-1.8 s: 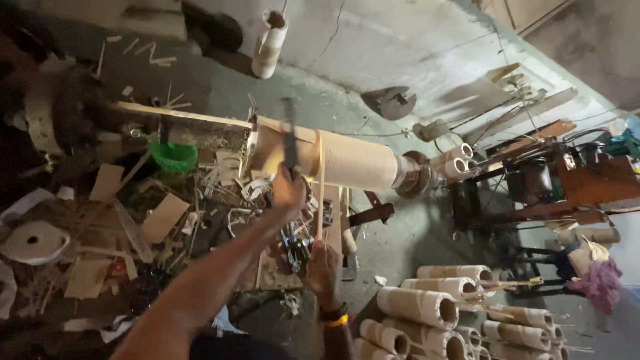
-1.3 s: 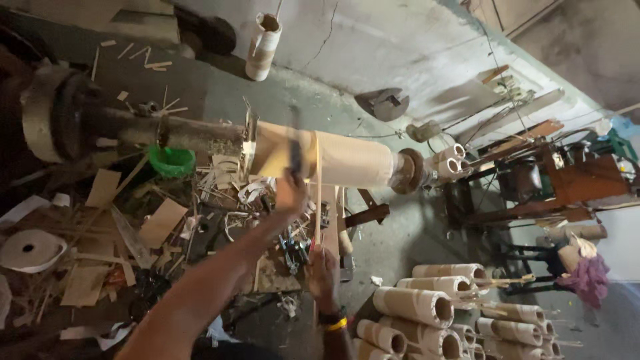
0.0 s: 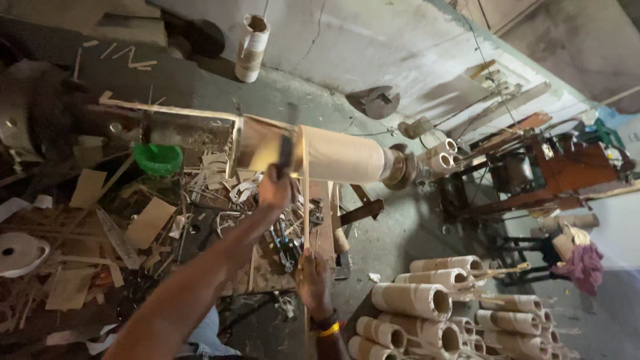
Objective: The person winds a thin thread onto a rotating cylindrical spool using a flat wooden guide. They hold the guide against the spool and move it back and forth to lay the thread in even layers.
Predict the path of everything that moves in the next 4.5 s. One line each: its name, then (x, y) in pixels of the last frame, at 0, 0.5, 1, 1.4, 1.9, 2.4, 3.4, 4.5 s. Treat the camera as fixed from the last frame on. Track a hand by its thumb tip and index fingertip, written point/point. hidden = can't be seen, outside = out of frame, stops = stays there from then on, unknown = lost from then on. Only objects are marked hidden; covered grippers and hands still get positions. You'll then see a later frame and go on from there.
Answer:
flat dark guide bar: (286, 150) (269, 143) (292, 153) (262, 143) (289, 147) (278, 147) (283, 148) (283, 156)
long thin beige winding strip: (306, 208) (305, 209) (303, 213) (302, 211) (300, 208) (298, 206) (298, 209) (293, 219)
left hand: (287, 169)/(293, 176) (281, 169)/(282, 170) (284, 165)/(283, 167) (274, 165)/(274, 172) (285, 171)/(282, 168) (277, 171)/(280, 175) (276, 178)/(279, 176) (277, 176)/(275, 170)
right hand: (311, 251)/(304, 267) (310, 255)/(302, 270) (308, 260)/(302, 272) (306, 258)/(301, 274) (305, 255)/(298, 269) (302, 254)/(295, 269) (303, 258)/(297, 269) (297, 267)/(290, 283)

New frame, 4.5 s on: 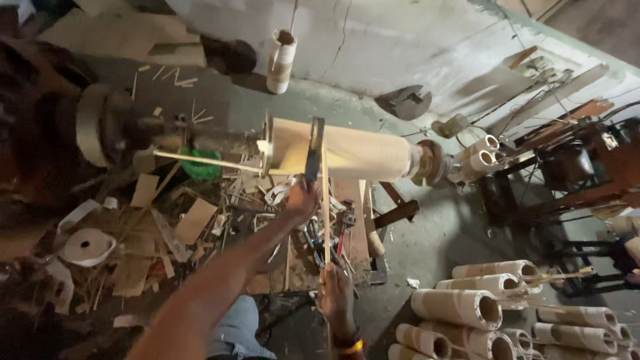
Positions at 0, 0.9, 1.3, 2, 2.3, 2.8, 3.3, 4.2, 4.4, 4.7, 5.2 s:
flat dark guide bar: (314, 158) (311, 151) (300, 155) (307, 166) (307, 166) (303, 156) (301, 148) (271, 209) (240, 244) (215, 259) (197, 263)
long thin beige winding strip: (326, 218) (325, 211) (324, 205) (323, 202) (324, 201) (324, 210) (321, 215) (324, 214) (325, 210) (329, 222) (329, 222)
left hand: (309, 177)/(306, 172) (309, 174)/(304, 168) (299, 175)/(300, 175) (302, 200)/(302, 195) (303, 198)/(305, 191) (301, 183)/(301, 185) (305, 175)/(301, 169) (271, 240)/(265, 246) (235, 278)/(227, 283) (217, 285)/(210, 296) (202, 276)/(196, 277)
right hand: (331, 265)/(325, 281) (331, 260)/(323, 277) (327, 257)/(320, 272) (321, 247)/(313, 262) (325, 251)/(317, 266) (322, 256)/(315, 275) (312, 243)/(302, 255) (319, 249)/(309, 267) (321, 253)/(311, 269) (346, 223)/(362, 214) (324, 191)/(333, 168)

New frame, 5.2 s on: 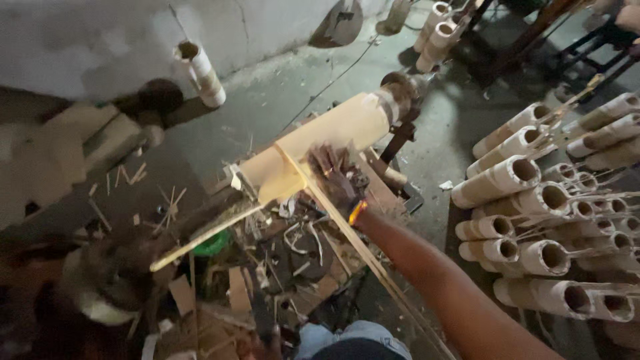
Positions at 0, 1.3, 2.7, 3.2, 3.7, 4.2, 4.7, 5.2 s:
flat dark guide bar: (258, 305) (258, 332) hidden hidden hidden (264, 287) (254, 296) (247, 301)
long thin beige winding strip: (342, 225) (327, 219) outside outside outside (338, 235) (330, 223) (327, 218)
left hand: (270, 313)/(265, 316) (279, 342)/(272, 339) unknown
right hand: (317, 180)/(310, 156) (339, 231)/(338, 248) (376, 337)/(382, 322) (371, 322)/(382, 308) (374, 330)/(383, 326) (383, 309)/(386, 278) (375, 254)/(357, 261) (356, 238)/(344, 258)

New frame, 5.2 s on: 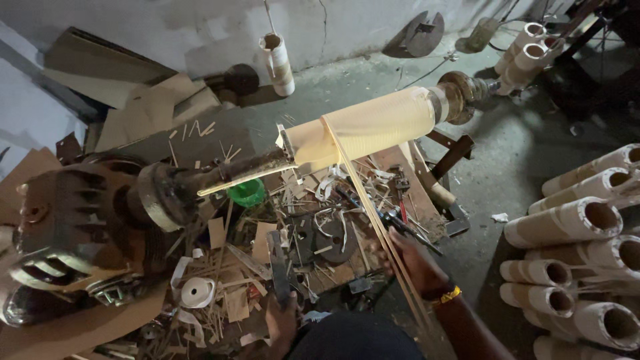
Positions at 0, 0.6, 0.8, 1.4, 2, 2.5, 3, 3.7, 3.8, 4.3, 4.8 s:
flat dark guide bar: (279, 268) (287, 268) (287, 271) (276, 278) (277, 293) (274, 293) (303, 256) (304, 143) (304, 140) (289, 142) (286, 149)
long thin beige winding strip: (368, 205) (370, 198) (379, 199) (393, 205) (407, 199) (407, 199) (390, 212) (353, 205) (350, 201) (350, 203) (345, 201)
left hand: (293, 293)/(286, 295) (301, 301)/(292, 299) (301, 297)/(295, 302) (291, 301)/(285, 302) (290, 315)/(287, 322) (288, 317)/(284, 321) (304, 288)/(303, 285) (309, 165)/(317, 174) (309, 163)/(316, 171) (302, 160)/(311, 167) (306, 166)/(312, 181)
right hand: (392, 231)/(375, 248) (392, 223)/(377, 233) (399, 220)/(382, 230) (411, 214)/(393, 228) (359, 167)/(368, 171) (365, 163)/(373, 172) (406, 219)/(382, 235) (374, 230)/(377, 252) (369, 229)/(373, 251) (365, 231)/(366, 252) (367, 248)/(364, 260)

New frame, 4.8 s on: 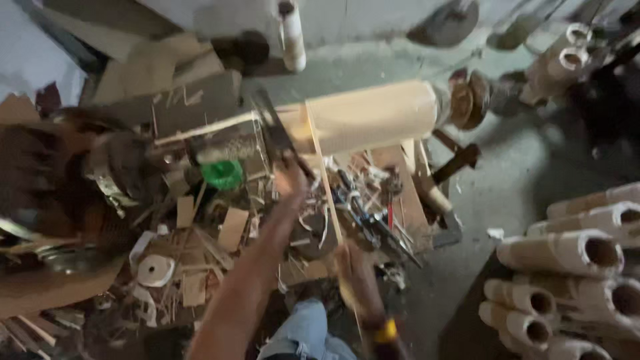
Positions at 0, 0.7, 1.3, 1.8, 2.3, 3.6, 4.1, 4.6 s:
flat dark guide bar: (276, 130) (305, 129) (305, 131) (305, 130) (282, 130) (309, 128) (306, 127) (287, 134)
long thin beige winding strip: (328, 198) (332, 210) (333, 206) (334, 203) (333, 211) (331, 207) (336, 211) (335, 214)
left hand: (296, 151)/(301, 169) (302, 155)/(311, 156) (303, 153)/(312, 164) (311, 160)/(317, 166) (306, 164)/(307, 152) (312, 158)/(316, 162) (300, 152)/(306, 157) (308, 159)/(311, 163)
right hand: (343, 253)/(339, 264) (345, 251)/(342, 269) (344, 248)/(345, 268) (348, 255)/(346, 273) (349, 266)/(347, 287) (345, 260)/(345, 280) (350, 266)/(347, 284) (350, 270)/(348, 290)

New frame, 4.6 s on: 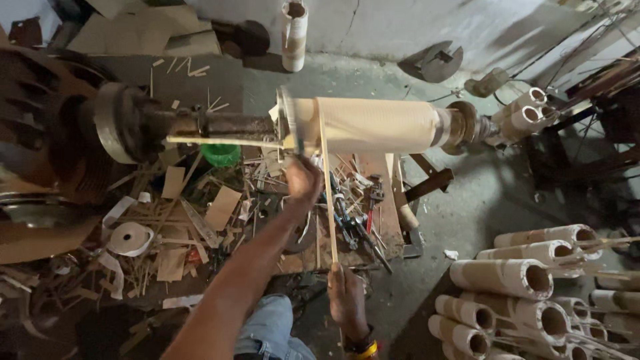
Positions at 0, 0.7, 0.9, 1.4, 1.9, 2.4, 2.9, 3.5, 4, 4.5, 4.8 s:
flat dark guide bar: (294, 126) (316, 125) (316, 127) (305, 130) (297, 128) (307, 133) (308, 136) (316, 130) (295, 137) (302, 135) (304, 129)
right hand: (338, 265)/(332, 284) (339, 256)/(332, 274) (337, 255)/(332, 273) (335, 261)/(329, 278) (335, 263)/(328, 282) (336, 258)/(331, 269) (327, 276)/(328, 275) (338, 269)/(331, 286) (329, 271)/(323, 289) stops

